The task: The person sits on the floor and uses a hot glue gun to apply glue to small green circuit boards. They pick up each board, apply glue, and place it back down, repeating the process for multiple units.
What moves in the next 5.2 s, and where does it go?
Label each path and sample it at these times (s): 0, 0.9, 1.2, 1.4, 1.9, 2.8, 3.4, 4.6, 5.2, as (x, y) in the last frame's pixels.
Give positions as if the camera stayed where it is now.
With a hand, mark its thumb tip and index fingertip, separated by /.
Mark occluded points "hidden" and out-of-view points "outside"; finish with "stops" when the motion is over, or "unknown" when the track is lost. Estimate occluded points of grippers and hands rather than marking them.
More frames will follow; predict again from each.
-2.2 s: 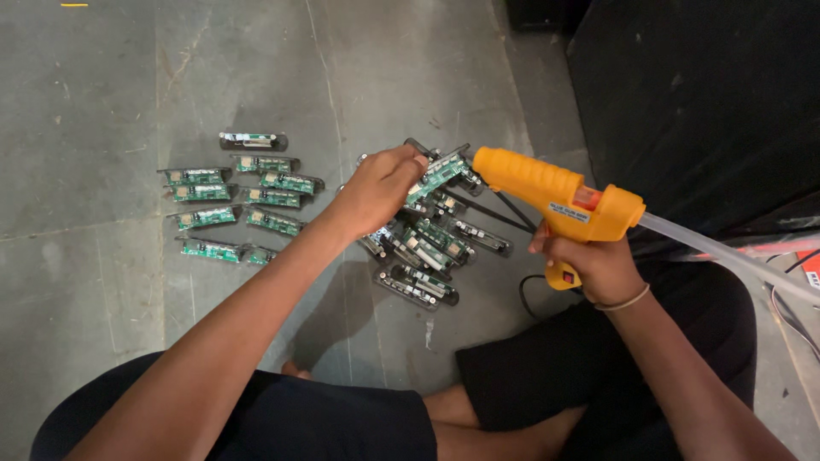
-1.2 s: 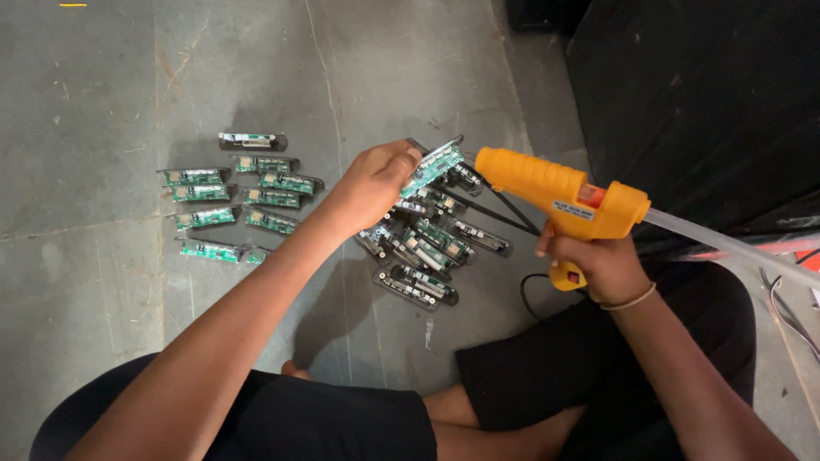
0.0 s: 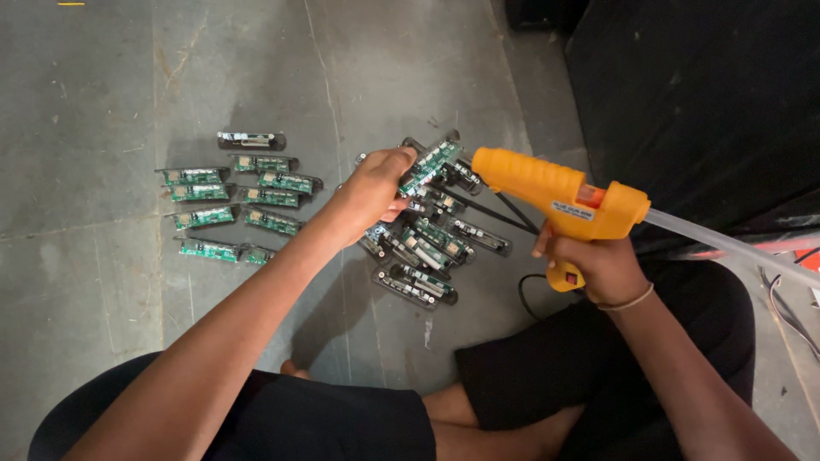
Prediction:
yellow hot glue gun: (564, 196) (572, 194) (571, 195) (565, 197) (578, 191) (666, 155) (692, 157) (552, 211) (547, 218)
green circuit board with black panel: (429, 164) (433, 162) (432, 163) (430, 162) (431, 153) (394, 136) (207, 95) (409, 125) (413, 128)
left hand: (408, 157)/(411, 181) (410, 157)/(409, 181) (410, 158)/(412, 181) (408, 158)/(412, 178) (416, 145)/(417, 177) (396, 146)/(393, 140) (229, 100)/(207, 108) (410, 130)/(407, 133) (412, 130)/(412, 137)
right hand: (552, 251)/(548, 232) (554, 244)/(553, 225) (551, 245)/(548, 221) (550, 246)/(547, 217) (556, 236)/(549, 201) (621, 188)/(616, 173) (647, 181)/(642, 164) (523, 254)/(517, 228) (523, 259)/(520, 241)

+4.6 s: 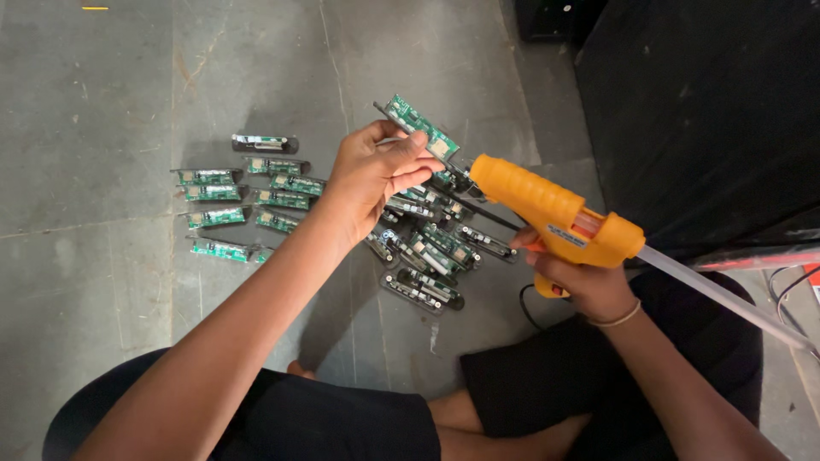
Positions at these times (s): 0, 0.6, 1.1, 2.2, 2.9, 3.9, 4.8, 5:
yellow hot glue gun: (560, 218) (555, 224) (562, 220) (560, 222) (564, 223) (566, 226) (596, 216) (624, 190)
green circuit board with black panel: (420, 131) (423, 134) (421, 134) (419, 132) (420, 130) (413, 134) (392, 131) (341, 146)
left hand: (421, 136)/(418, 139) (423, 136)/(422, 143) (422, 136)/(422, 144) (423, 137)/(420, 142) (420, 144)/(426, 137) (419, 148)/(426, 136) (403, 144)/(405, 131) (340, 156)/(340, 128)
right hand: (531, 260)/(525, 234) (530, 265)/(528, 247) (540, 266)/(535, 250) (536, 266)/(537, 249) (542, 270)/(538, 255) (544, 275)/(538, 257) (562, 268)/(557, 231) (586, 225)/(585, 194)

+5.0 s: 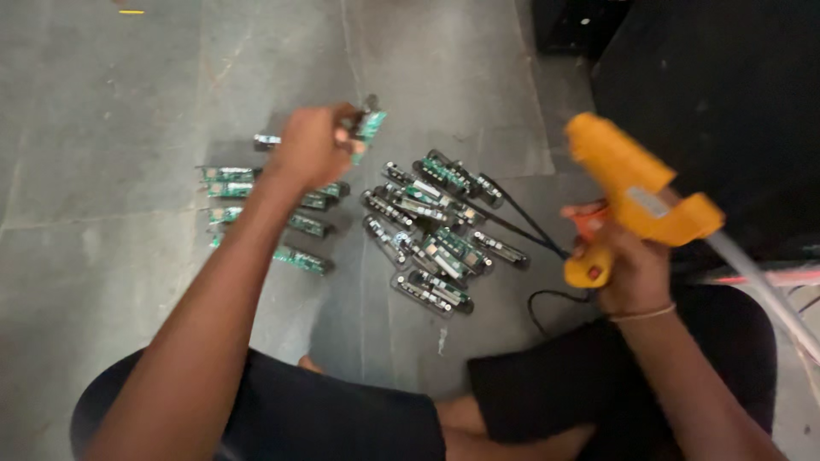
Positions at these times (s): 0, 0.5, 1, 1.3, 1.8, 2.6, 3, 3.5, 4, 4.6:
yellow hot glue gun: (638, 190) (700, 170) (687, 168) (678, 169) (655, 173) (625, 175) (618, 176) (608, 179) (590, 196) (569, 203)
green circuit board with black panel: (365, 129) (275, 208) (319, 240) stops
green circuit board with black panel: (388, 209) (388, 209) (388, 209) (388, 209) (411, 207) (469, 182) (430, 191) (451, 186) (468, 189) (462, 174)
left hand: (356, 147)/(356, 119) (258, 217)/(281, 193) (286, 219)/(307, 219) (342, 203)/(355, 199) (406, 224)/(421, 201) (458, 178)/(458, 176) (428, 155)/(429, 168) (445, 196)/(457, 173) (461, 193)/(462, 177) (441, 155)/(445, 156)
right hand: (598, 224)/(598, 193) (655, 189)/(656, 179) (641, 192)/(649, 169) (633, 193)/(632, 178) (615, 200)/(616, 188) (590, 208)/(587, 194) (583, 209)/(581, 196) (571, 215)/(573, 199) (557, 237)/(558, 202) (544, 247)/(543, 211)

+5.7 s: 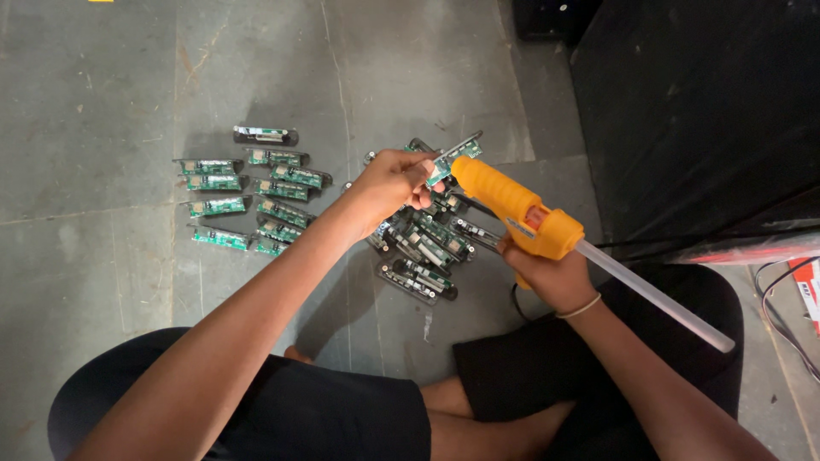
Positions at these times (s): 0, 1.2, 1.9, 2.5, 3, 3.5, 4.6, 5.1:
yellow hot glue gun: (519, 209) (521, 211) (530, 203) (525, 206) (530, 204) (535, 204) (533, 204) (542, 201)
right hand: (504, 251)/(508, 235) (505, 253)/(511, 241) (512, 249)/(519, 231) (509, 250)/(517, 230) (511, 250)/(518, 236) (514, 250)/(523, 231) (514, 250)/(520, 235) (518, 241)/(529, 221)

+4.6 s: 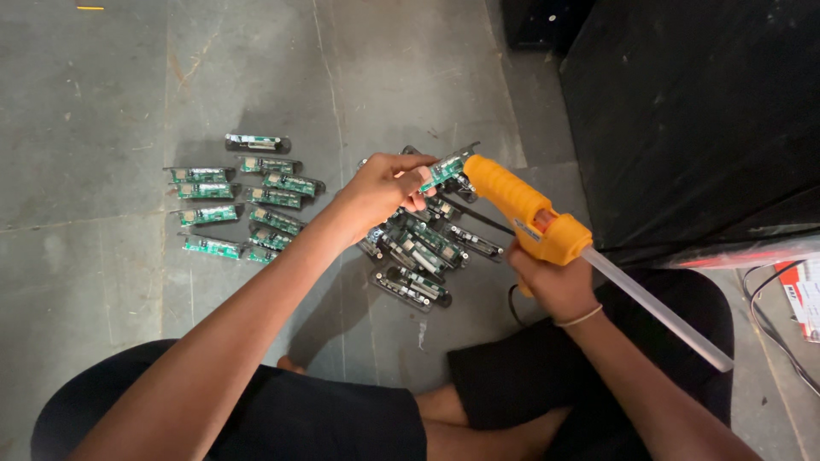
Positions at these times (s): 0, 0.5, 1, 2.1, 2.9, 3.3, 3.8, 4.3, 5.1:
yellow hot glue gun: (528, 210) (536, 206) (535, 207) (544, 206) (550, 203) (545, 207) stops
green circuit board with black panel: (447, 169) (444, 168) (444, 169) (440, 160) (438, 165) (431, 159) (431, 158) stops
left hand: (428, 170)/(444, 168) (426, 168)/(444, 168) (427, 168)/(443, 167) (418, 161)/(436, 165) (415, 161)/(432, 166) (406, 160)/(423, 155) (406, 158)/(423, 154) (403, 157)/(415, 152) (406, 158)/(422, 154)
right hand: (509, 255)/(515, 240) (513, 247)/(524, 226) (513, 253)/(522, 236) (523, 249)/(528, 224) (527, 251)/(528, 232) (527, 256)/(529, 236) stops

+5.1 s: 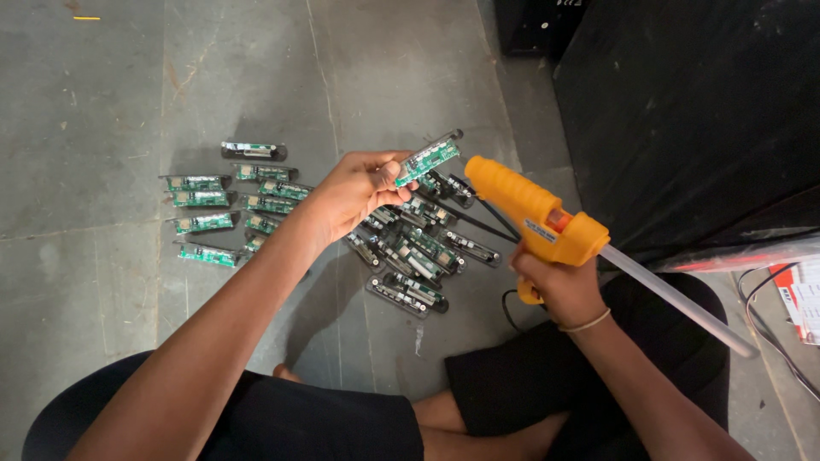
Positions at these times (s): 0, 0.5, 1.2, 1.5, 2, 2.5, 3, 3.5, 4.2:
yellow hot glue gun: (537, 214) (543, 212) (543, 210) (533, 213) (571, 194) (556, 200) (548, 204) (548, 205) (562, 208)
green circuit board with black panel: (428, 159) (427, 164) (428, 170) (407, 132) (439, 144) (441, 179) (442, 180) (442, 181) (435, 171)
left hand: (400, 164)/(416, 160) (399, 164)/(417, 163) (401, 166)/(418, 166) (379, 147)/(403, 149) (418, 174)/(431, 154) (431, 209)/(444, 181) (435, 206)/(450, 194) (434, 209)/(451, 193) (431, 205)/(438, 190)
right hand: (516, 260)/(520, 245) (523, 263)/(525, 243) (524, 263)/(524, 232) (513, 258)/(516, 226) (532, 238)/(535, 212) (526, 246)/(522, 213) (523, 253)/(518, 218) stops

